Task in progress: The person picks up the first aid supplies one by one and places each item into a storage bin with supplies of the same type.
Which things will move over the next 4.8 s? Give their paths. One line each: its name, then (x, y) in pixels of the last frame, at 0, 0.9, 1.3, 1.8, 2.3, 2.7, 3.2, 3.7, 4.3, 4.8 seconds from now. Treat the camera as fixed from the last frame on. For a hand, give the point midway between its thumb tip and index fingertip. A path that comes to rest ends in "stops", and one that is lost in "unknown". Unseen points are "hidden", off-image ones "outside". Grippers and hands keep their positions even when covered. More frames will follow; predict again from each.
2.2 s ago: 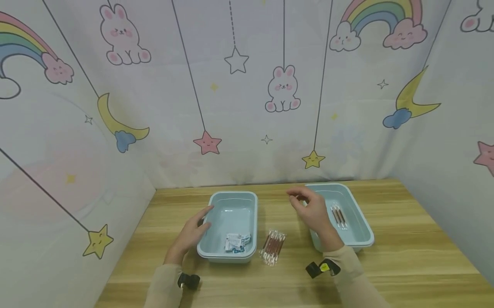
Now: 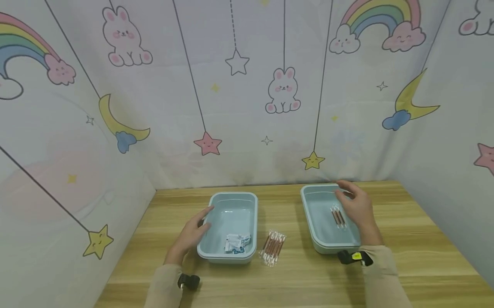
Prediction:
right hand: (331, 186) (339, 191) (343, 196) stops

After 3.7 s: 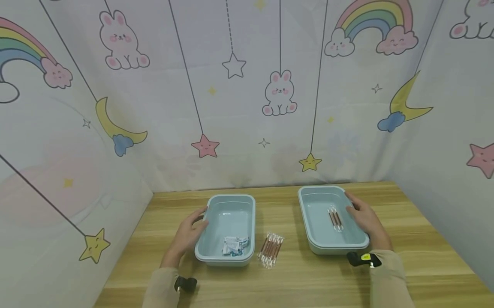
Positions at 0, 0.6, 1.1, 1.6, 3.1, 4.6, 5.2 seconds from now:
left hand: (205, 212) (205, 207) (213, 209) (223, 212) (255, 230) (278, 248) (281, 253)

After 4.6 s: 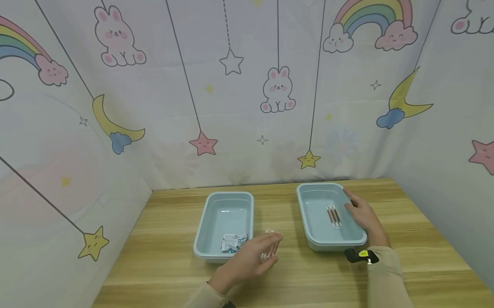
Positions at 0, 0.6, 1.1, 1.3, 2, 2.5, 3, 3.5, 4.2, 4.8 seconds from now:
left hand: (276, 246) (279, 250) (276, 249) (275, 249) (272, 253) (266, 260) (266, 258) (265, 255) (263, 258) (268, 253)

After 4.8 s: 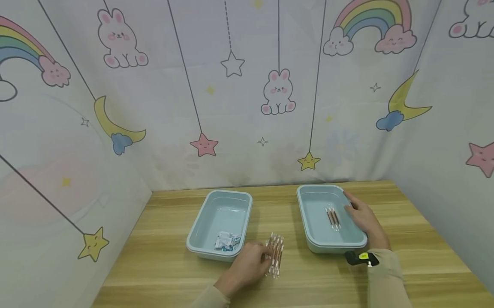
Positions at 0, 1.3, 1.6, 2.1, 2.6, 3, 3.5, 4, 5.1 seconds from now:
clear pack of brown cotton swabs: (275, 252) (279, 245) (280, 242) (283, 238) (286, 235) (287, 232) (290, 228) (292, 226) (299, 222)
left hand: (267, 255) (268, 253) (267, 249) (268, 244) (271, 241) (272, 238) (276, 234) (278, 231) (285, 227)

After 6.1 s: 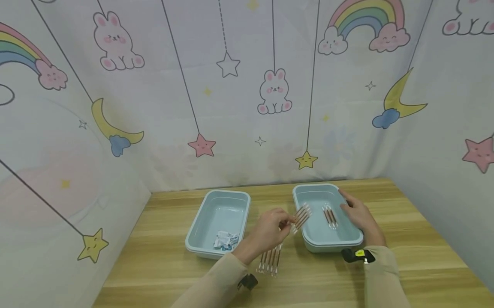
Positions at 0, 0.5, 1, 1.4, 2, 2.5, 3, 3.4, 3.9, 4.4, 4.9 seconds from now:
clear pack of brown cotton swabs: (301, 218) (304, 215) (306, 215) (309, 214) (312, 215) (316, 217) (308, 228) (313, 233) stops
left hand: (287, 223) (291, 222) (293, 221) (294, 221) (298, 221) (300, 221) (301, 221) (299, 223) (294, 226) (286, 229) (278, 234)

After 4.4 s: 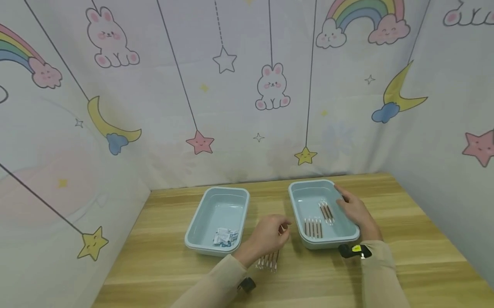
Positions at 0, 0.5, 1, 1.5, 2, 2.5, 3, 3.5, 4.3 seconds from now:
left hand: (285, 225) (277, 231) (271, 234) (270, 235) (271, 236) (271, 237) (271, 239) (271, 240) (271, 244)

